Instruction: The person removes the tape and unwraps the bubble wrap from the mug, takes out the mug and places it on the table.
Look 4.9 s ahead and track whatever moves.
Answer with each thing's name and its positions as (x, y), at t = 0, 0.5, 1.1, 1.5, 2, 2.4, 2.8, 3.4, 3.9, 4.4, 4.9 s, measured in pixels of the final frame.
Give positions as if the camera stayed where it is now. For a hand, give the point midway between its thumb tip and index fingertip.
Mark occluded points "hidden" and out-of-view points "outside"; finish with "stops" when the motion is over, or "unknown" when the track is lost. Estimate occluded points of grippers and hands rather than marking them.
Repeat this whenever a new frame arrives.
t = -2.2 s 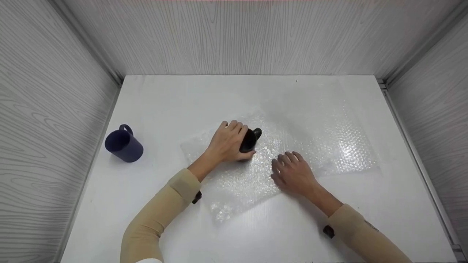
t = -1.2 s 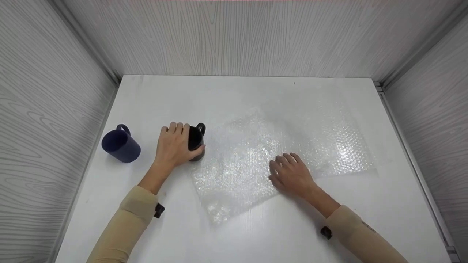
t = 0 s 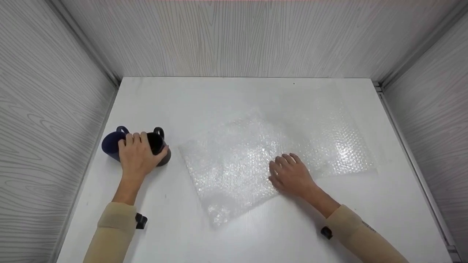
left hand: (152, 139) (152, 138) (177, 140) (195, 147) (211, 159) (217, 165) stops
right hand: (268, 166) (268, 166) (268, 166) (268, 166) (268, 166) (268, 166) (268, 166) (285, 149) (309, 132) (317, 133) (312, 131)

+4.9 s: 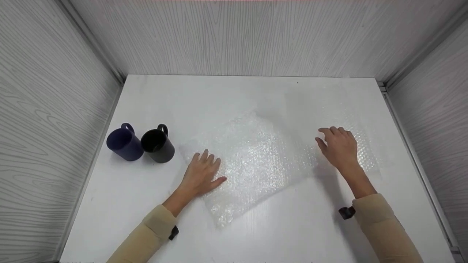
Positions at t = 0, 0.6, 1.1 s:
left hand: (219, 165) (221, 169) (225, 173)
right hand: (316, 131) (308, 122) (302, 113)

